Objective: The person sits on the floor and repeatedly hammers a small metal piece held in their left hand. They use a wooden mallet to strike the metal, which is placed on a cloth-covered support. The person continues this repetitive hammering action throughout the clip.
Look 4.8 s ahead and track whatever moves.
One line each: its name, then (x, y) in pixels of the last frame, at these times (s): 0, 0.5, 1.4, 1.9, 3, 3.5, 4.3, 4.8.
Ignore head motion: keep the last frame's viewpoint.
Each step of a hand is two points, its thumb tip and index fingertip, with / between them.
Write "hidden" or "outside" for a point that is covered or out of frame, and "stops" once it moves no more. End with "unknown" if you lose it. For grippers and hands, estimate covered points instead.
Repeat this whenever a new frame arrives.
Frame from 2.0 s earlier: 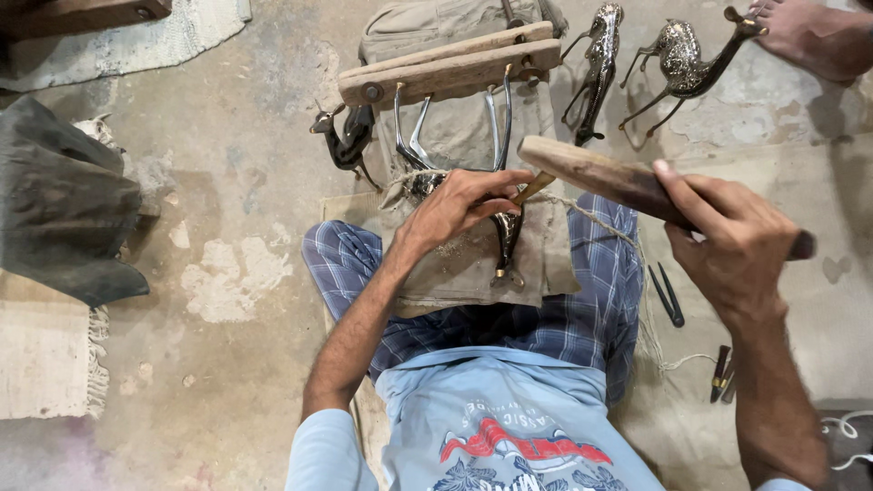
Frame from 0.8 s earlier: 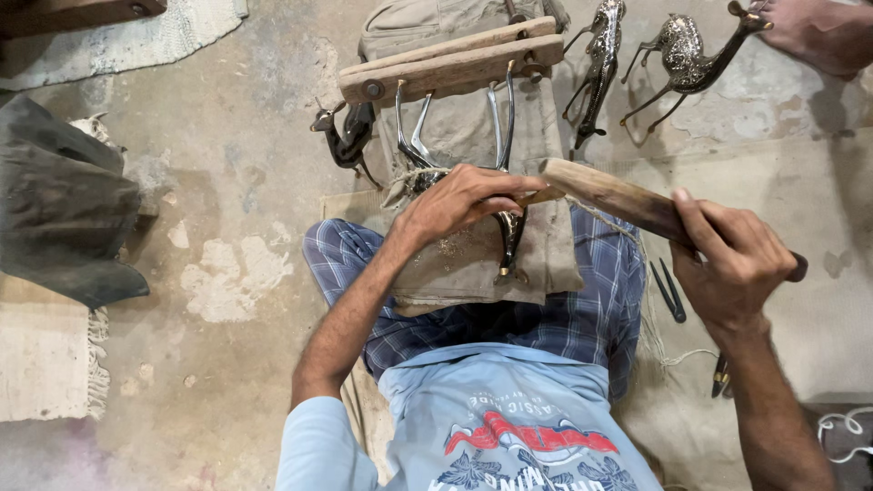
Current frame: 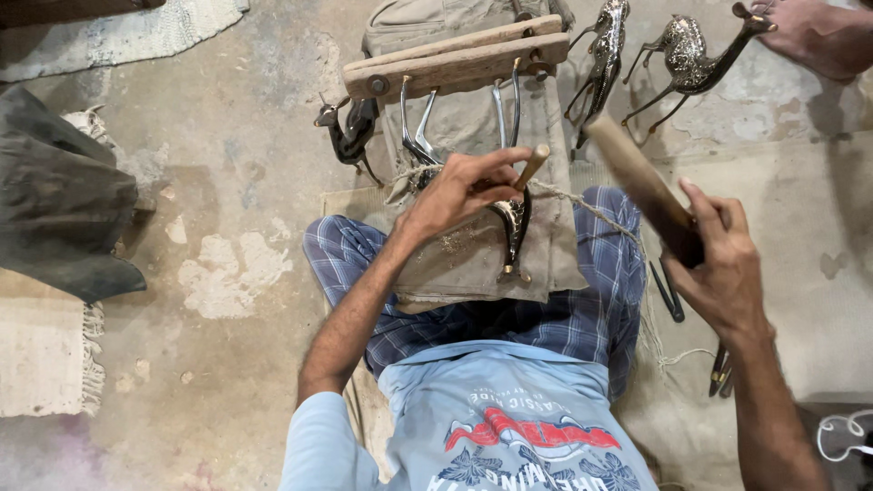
wooden mallet stick: (652, 194) (646, 186) (687, 168) (681, 182) (669, 206) (664, 208) (695, 249) (681, 230)
small metal chisel: (532, 166) (535, 180) (540, 178) (541, 184) (549, 189) (545, 190) (568, 199) (568, 204)
left hand: (514, 196)/(530, 153) (517, 204)/(538, 167) (519, 203)/(540, 170) (518, 207)/(542, 170) (522, 209)/(550, 177) (518, 208)/(547, 180) (540, 218)/(569, 188) (535, 219)/(568, 188)
right hand: (668, 249)/(682, 184) (657, 229)/(665, 174) (690, 211)/(705, 168) (681, 217)/(693, 186) (686, 222)/(700, 188) (688, 229)/(701, 190) (605, 266)/(616, 262) (619, 261)/(635, 262)

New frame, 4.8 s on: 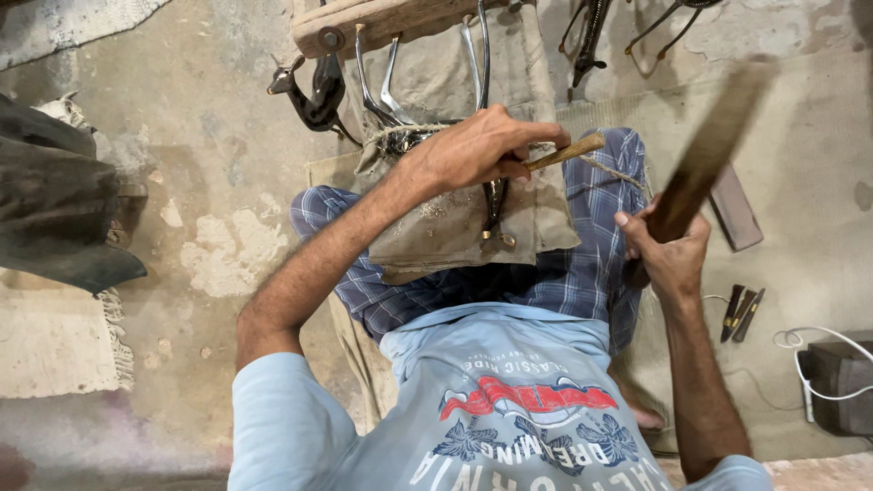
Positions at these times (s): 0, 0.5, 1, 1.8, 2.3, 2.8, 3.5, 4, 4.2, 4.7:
wooden mallet stick: (696, 175) (680, 182) (656, 192) (635, 178) (671, 162) (648, 172) (636, 173) (670, 166) (667, 169) (654, 180)
small metal chisel: (563, 154) (566, 159) (563, 155) (559, 137) stops
left hand: (529, 174)/(563, 135) (529, 177)/(563, 144) (526, 172)/(562, 136) (524, 161)/(554, 121) (525, 162)/(553, 125) (525, 159)/(557, 120) stops
right hand: (624, 214)/(643, 214) (620, 225)/(639, 216) (613, 226)/(634, 213) (602, 230)/(638, 205) (618, 205)/(638, 190) (624, 211)/(642, 186) (619, 221)/(644, 183) (631, 220)/(662, 168) (639, 220)/(673, 166) (634, 226)/(660, 170)

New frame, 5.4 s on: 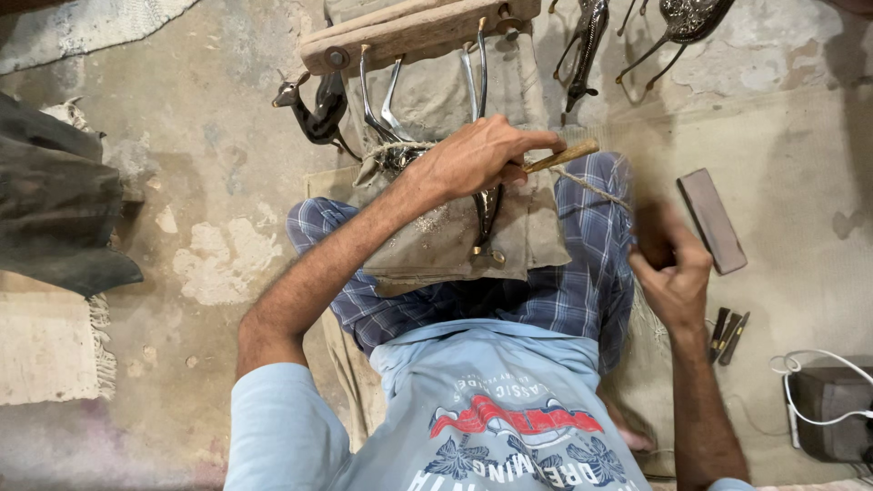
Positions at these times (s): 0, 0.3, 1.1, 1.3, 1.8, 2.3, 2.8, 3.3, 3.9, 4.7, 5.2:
wooden mallet stick: (652, 205) (641, 198) (683, 195) (658, 198) (638, 192) (652, 164) (662, 159) (649, 170) (659, 179) (630, 206) (680, 144)
small metal chisel: (562, 155) (563, 154) (559, 159) (560, 158) (551, 135) (550, 139) (552, 139) (554, 138) (553, 144) (539, 137) (537, 133)
left hand: (522, 171)/(554, 146) (522, 169)/(556, 142) (520, 173)/(557, 145) (519, 172)/(556, 144) (518, 165)/(544, 120) (516, 167)/(546, 124) (515, 168)/(546, 124) (515, 166)/(547, 123) (517, 170)/(551, 130) (512, 170)/(537, 122) (510, 166)/(533, 116)
right hand: (633, 249)/(660, 197) (638, 249)/(662, 198) (649, 240)/(684, 190) (647, 245)/(673, 188) (635, 246)/(658, 190) (635, 220)/(668, 164) (644, 224)/(668, 160) (645, 225)/(668, 168) (649, 229)/(677, 169) (640, 245)/(639, 181) (676, 194)/(691, 144)

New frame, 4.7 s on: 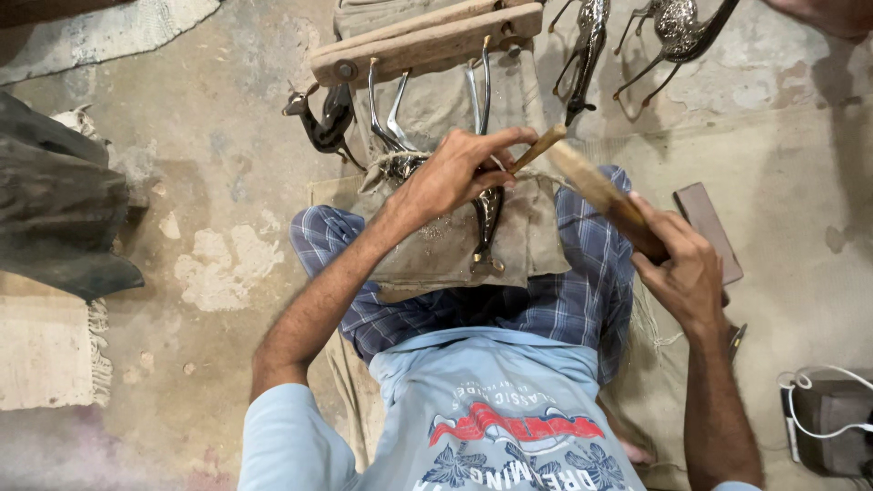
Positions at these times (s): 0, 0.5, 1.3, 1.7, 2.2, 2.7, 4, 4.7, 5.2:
wooden mallet stick: (625, 215) (673, 157) (655, 171) (667, 167) (663, 174) (653, 171) (664, 179) (696, 154) (698, 153)
right hand: (634, 254)/(633, 191) (669, 205)/(683, 157) (669, 207)/(670, 159) (679, 199)/(690, 146) (681, 200)/(688, 147) (678, 205)/(689, 155) (686, 207)/(686, 159) (682, 205)/(693, 163) (681, 203)/(705, 155)

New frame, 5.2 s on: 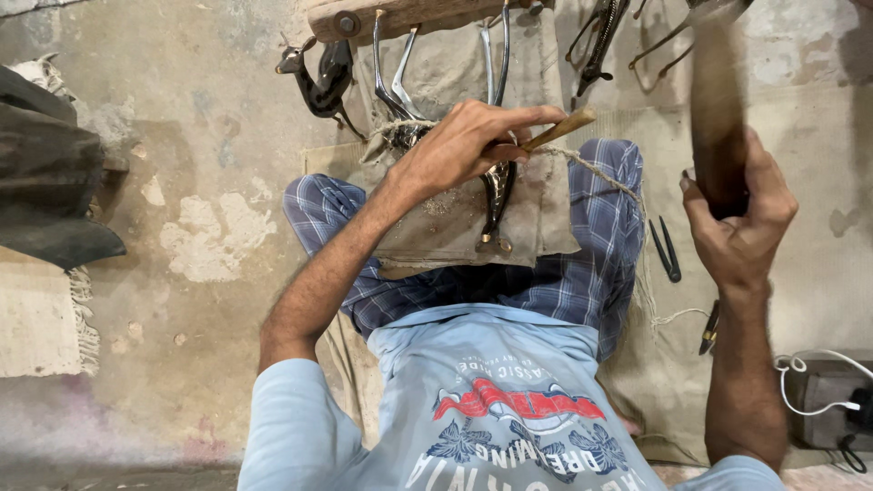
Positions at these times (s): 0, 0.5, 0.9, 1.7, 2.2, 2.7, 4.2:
wooden mallet stick: (719, 130) (720, 124) (679, 155) (679, 148) (696, 141) (673, 148) (714, 133)
right hand: (695, 182)/(727, 132) (689, 183)/(715, 145) (700, 189)/(707, 135) (699, 182)/(715, 135) (704, 173)/(716, 125) (695, 185)/(708, 129) (696, 182)/(712, 137)

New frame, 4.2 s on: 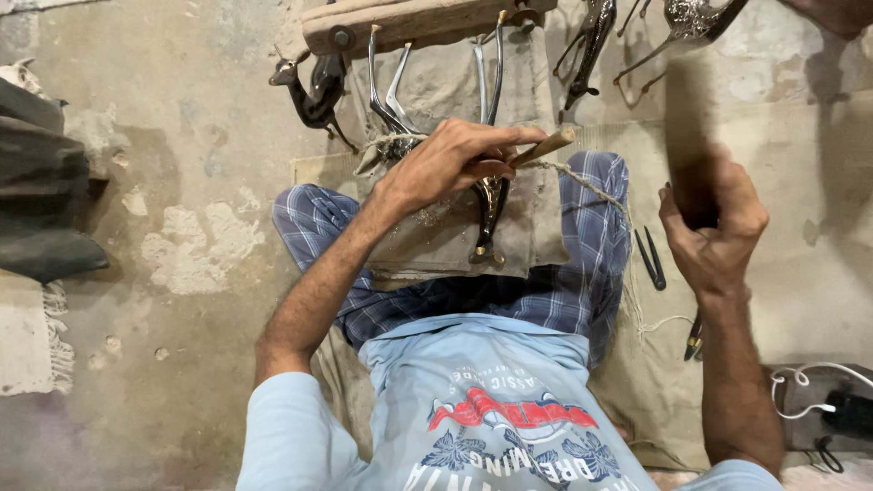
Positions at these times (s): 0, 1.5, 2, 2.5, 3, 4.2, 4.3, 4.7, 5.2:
wooden mallet stick: (692, 150) (665, 161) (663, 161) (656, 170) (725, 185) (634, 189) (680, 201) (635, 188) (636, 191)
small metal chisel: (543, 147) (542, 151) (539, 150) (519, 132) (522, 123) (543, 173) (549, 177) (545, 157) (540, 169)
left hand: (508, 176)/(546, 132) (510, 175)/(546, 132) (508, 176)/(543, 132) (511, 153)/(532, 122) (503, 155)/(523, 108) (513, 173)/(551, 162) (512, 175)/(550, 164) (515, 173)/(549, 144) (511, 177)/(548, 157)
right hand: (676, 195)/(690, 154) (682, 198)/(701, 155) (683, 197)/(697, 154) (674, 202)/(692, 159) (568, 216)/(589, 198) (652, 201)/(679, 172) (650, 208)/(689, 176) (653, 215)/(670, 168) (656, 208)/(677, 176)

